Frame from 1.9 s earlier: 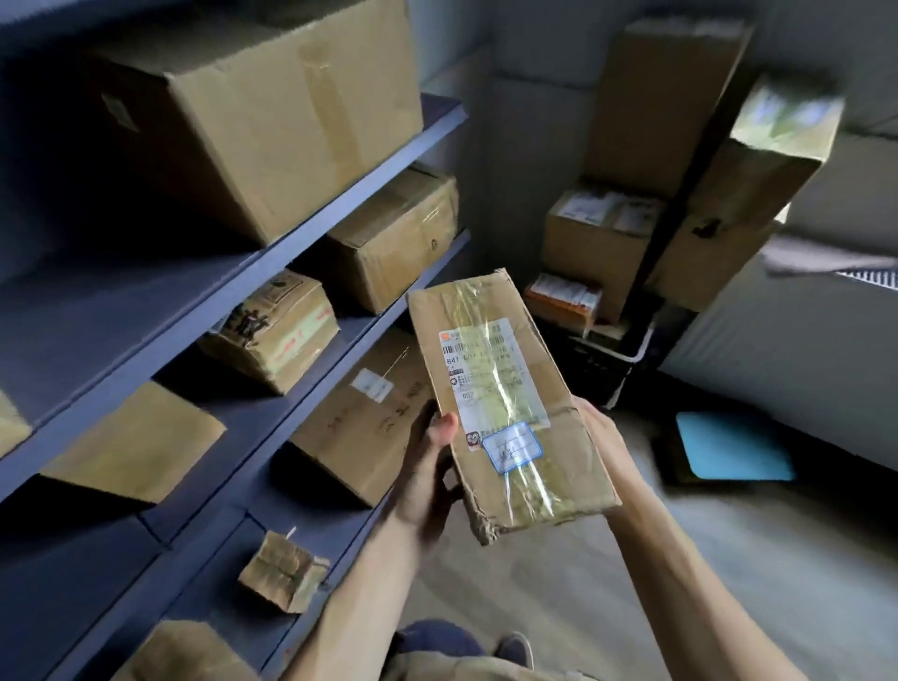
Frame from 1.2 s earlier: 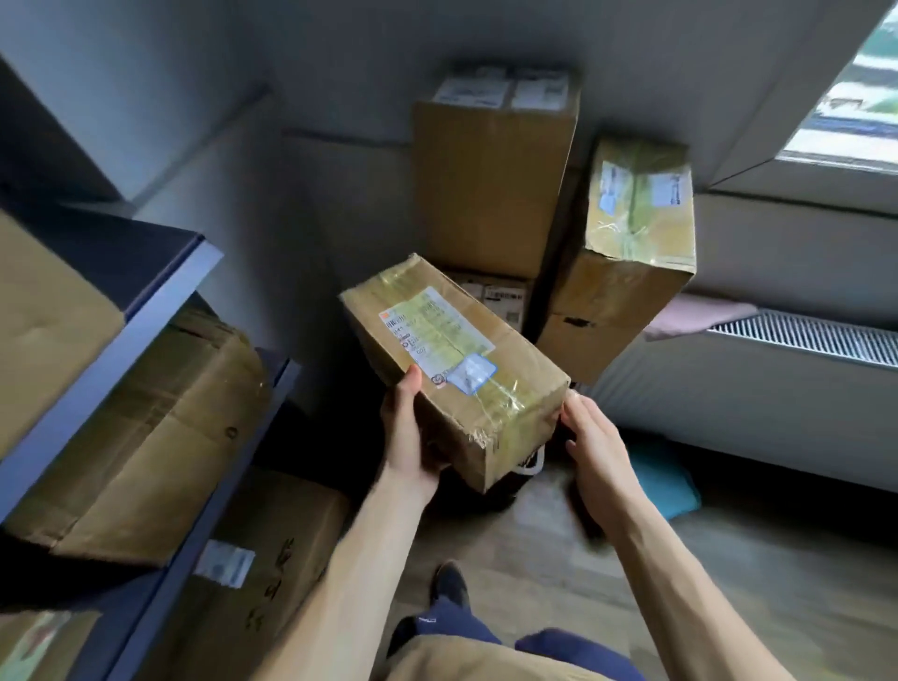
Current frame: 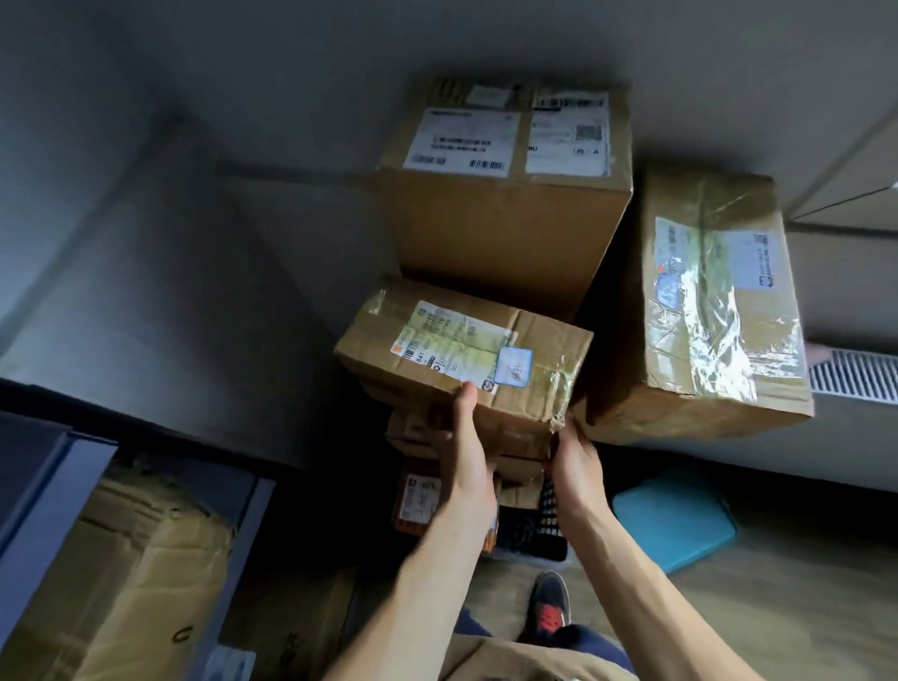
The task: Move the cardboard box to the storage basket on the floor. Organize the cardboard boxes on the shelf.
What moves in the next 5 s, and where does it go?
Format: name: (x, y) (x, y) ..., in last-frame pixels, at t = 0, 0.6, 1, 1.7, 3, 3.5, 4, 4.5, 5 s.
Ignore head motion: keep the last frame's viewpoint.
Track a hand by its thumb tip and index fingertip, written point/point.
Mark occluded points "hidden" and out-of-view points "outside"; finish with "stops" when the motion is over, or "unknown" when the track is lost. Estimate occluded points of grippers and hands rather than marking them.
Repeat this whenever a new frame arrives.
long cardboard box with yellowish tape and white label: (460, 365) (468, 346) (462, 347) (478, 351) hidden hidden hidden hidden hidden
left hand: (481, 380)/(468, 395) (501, 361)/(499, 377) (405, 321)/(376, 337) (415, 329)/(378, 361) outside outside outside outside outside
right hand: (563, 410)/(536, 413) (562, 423)/(551, 430) (601, 444)/(588, 428) (584, 438)/(572, 423) outside outside outside outside outside

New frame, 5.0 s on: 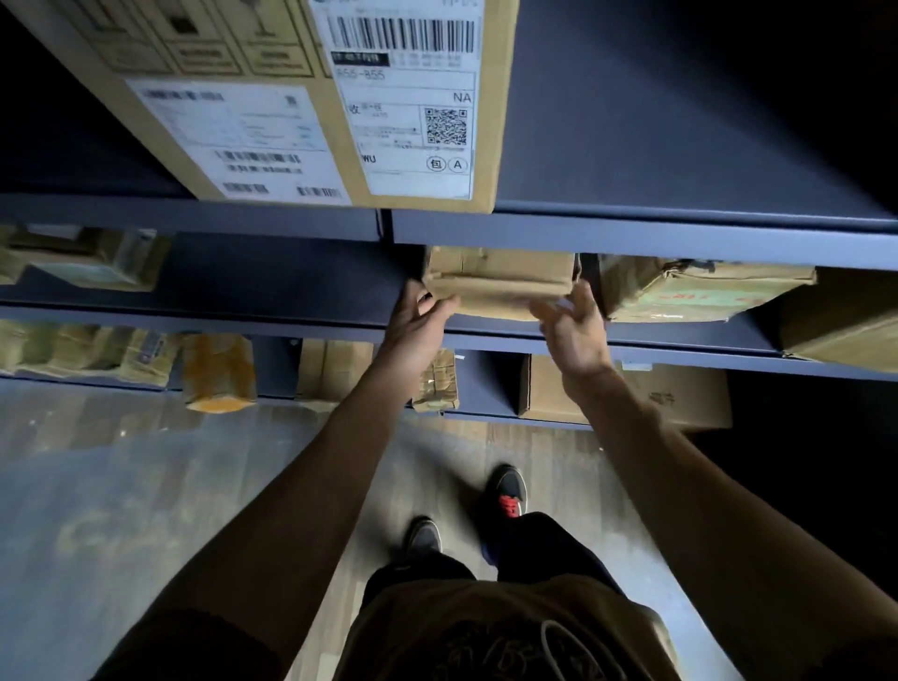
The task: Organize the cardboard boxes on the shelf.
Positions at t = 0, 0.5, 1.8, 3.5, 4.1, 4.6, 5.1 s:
small cardboard box with shipping label: (500, 282) (498, 365) (476, 426) (521, 465) (505, 459) (489, 444) (482, 428)
left hand: (461, 301)/(442, 301) (398, 406)/(409, 398) (428, 415)/(441, 435) (459, 446)/(472, 450) (463, 454)/(452, 426) (442, 441)/(456, 430) (436, 411)/(439, 401)
right hand: (534, 307)/(545, 288) (502, 435)/(503, 429) (559, 421)/(544, 418) (530, 498)/(552, 520) (590, 453)/(553, 464) (559, 457)/(528, 455) (570, 489)/(517, 453)

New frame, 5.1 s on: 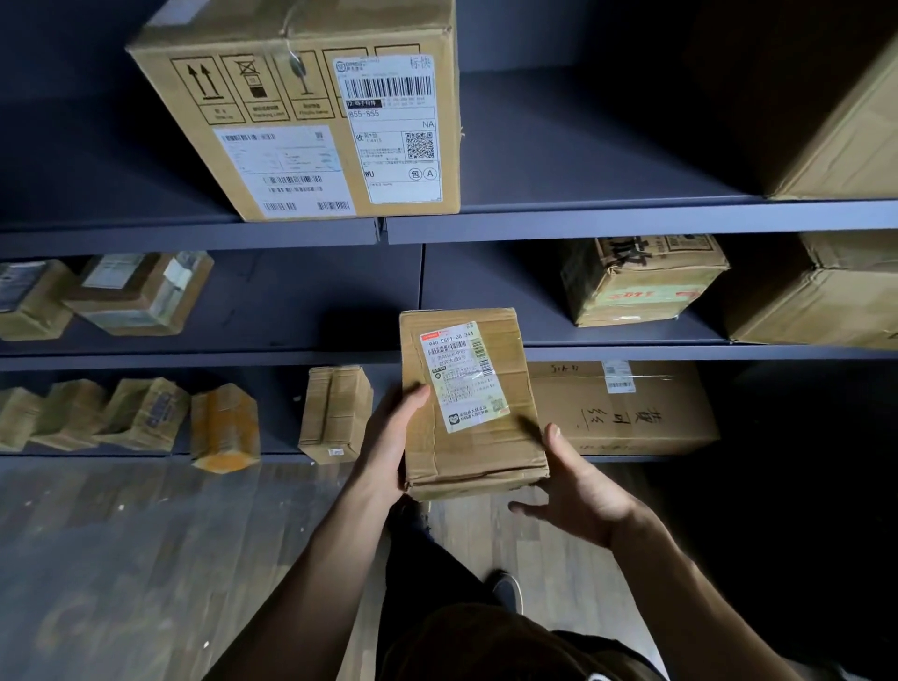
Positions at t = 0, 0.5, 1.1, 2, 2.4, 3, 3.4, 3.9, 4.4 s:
small cardboard box with shipping label: (470, 402) (484, 340) (458, 307) (447, 291) stops
cardboard box with black characters and red-lettered tape: (643, 278) (643, 278) (643, 278) (643, 278) (643, 278) (651, 285) (653, 332) (624, 371) (603, 374)
left hand: (429, 385)/(432, 384) (437, 369)/(441, 385) (423, 323)/(427, 339) (514, 349)/(512, 356) (618, 333)/(603, 333) (657, 268)/(611, 276) (567, 319)/(570, 340) (559, 370)/(593, 396) (618, 347)/(579, 379)
right hand: (543, 423)/(502, 420) (511, 387)/(509, 376) (480, 309)/(474, 320) (556, 347)/(551, 356) (659, 329)/(661, 335) (708, 257)/(704, 264) (747, 345)/(739, 356) (700, 412)/(678, 403) (683, 408)/(664, 404)

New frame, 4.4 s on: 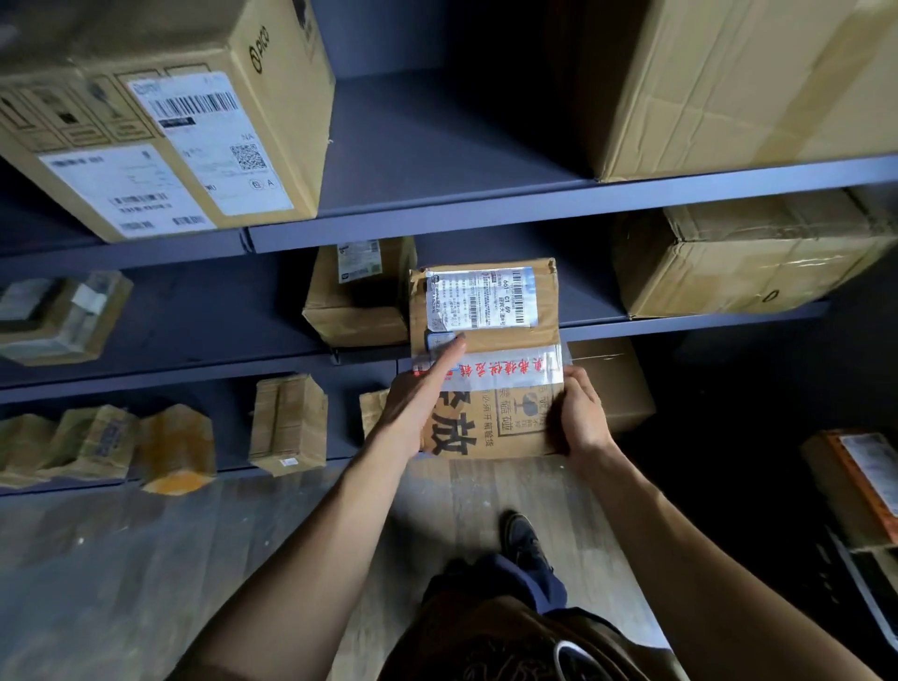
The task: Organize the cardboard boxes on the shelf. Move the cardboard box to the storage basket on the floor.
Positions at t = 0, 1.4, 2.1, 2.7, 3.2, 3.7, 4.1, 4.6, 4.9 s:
cardboard box with black characters and red-lettered tape: (487, 359) (464, 349) (476, 349) (483, 345) (500, 339) (464, 330) (414, 324) (369, 346) (375, 357)
left hand: (468, 332)/(462, 366) (435, 334)/(429, 363) (422, 325)/(387, 308) (425, 343)/(393, 347) (431, 334)/(406, 321) (405, 328)/(399, 322) (338, 333)/(336, 332) (302, 352)/(278, 325) (301, 382)/(287, 335)
right hand: (563, 384)/(545, 382) (549, 368)/(529, 368) (567, 341)/(548, 347) (598, 311)/(589, 290) (581, 289)/(554, 305) (577, 311)/(509, 324) (497, 345)/(464, 323) (447, 350)/(425, 335) (455, 387)/(442, 360)

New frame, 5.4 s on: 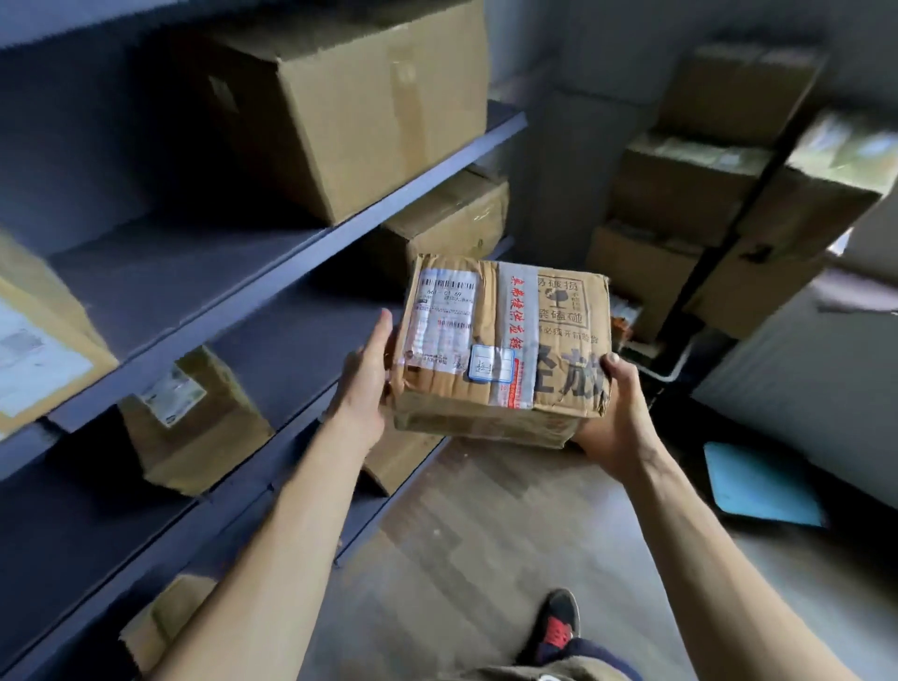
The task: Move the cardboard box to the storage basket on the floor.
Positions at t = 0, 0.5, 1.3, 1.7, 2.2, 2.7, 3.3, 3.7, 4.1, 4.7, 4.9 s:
cardboard box with black characters and red-lettered tape: (502, 348) (619, 346) (624, 260) (625, 260) (702, 303) (715, 316) (707, 324) (719, 310) (749, 243) (798, 36) outside
left hand: (401, 307)/(422, 334) (555, 315)/(551, 339) (582, 264)/(577, 268) (585, 258)/(575, 266) (677, 298)/(623, 319) (673, 310)/(651, 318) (657, 310)/(645, 316) (682, 297)/(657, 309) (683, 234)/(671, 245) (665, 31)/(688, 70) (754, 13)/(736, 51)
right hand: (598, 362)/(558, 352) (681, 353)/(647, 367) (653, 295)/(651, 288) (650, 288)/(649, 286) (756, 311)/(746, 325) (752, 335)/(750, 348) (730, 348)/(736, 359) (745, 337)/(750, 344) (789, 269)/(794, 286) (872, 61)/(849, 100) outside

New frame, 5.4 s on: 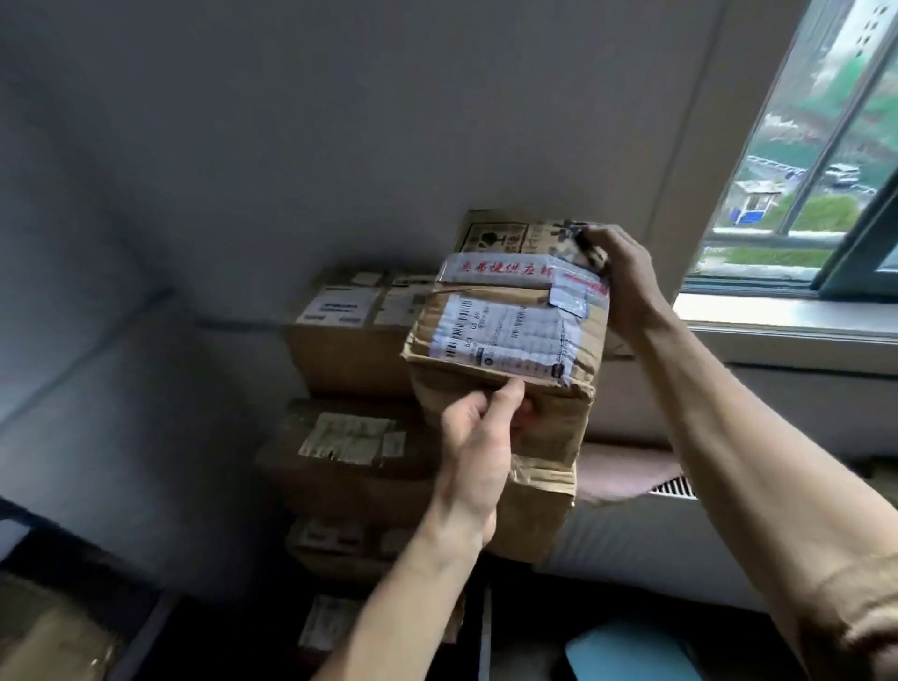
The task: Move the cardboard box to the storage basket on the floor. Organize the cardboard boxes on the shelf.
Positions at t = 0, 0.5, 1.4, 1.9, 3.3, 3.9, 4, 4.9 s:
cardboard box with black characters and red-lettered tape: (512, 330) (536, 329) (524, 374) hidden hidden hidden hidden hidden
wide worn cardboard box with black oval mark: (49, 635) (49, 635) (49, 635) (49, 635) outside outside outside hidden
left hand: (522, 377)/(533, 407) (535, 365)/(543, 382) (340, 535)/(327, 496) outside outside outside outside unknown
right hand: (578, 237)/(579, 240) (570, 273)/(572, 250) (410, 428)/(397, 406) outside outside outside outside outside

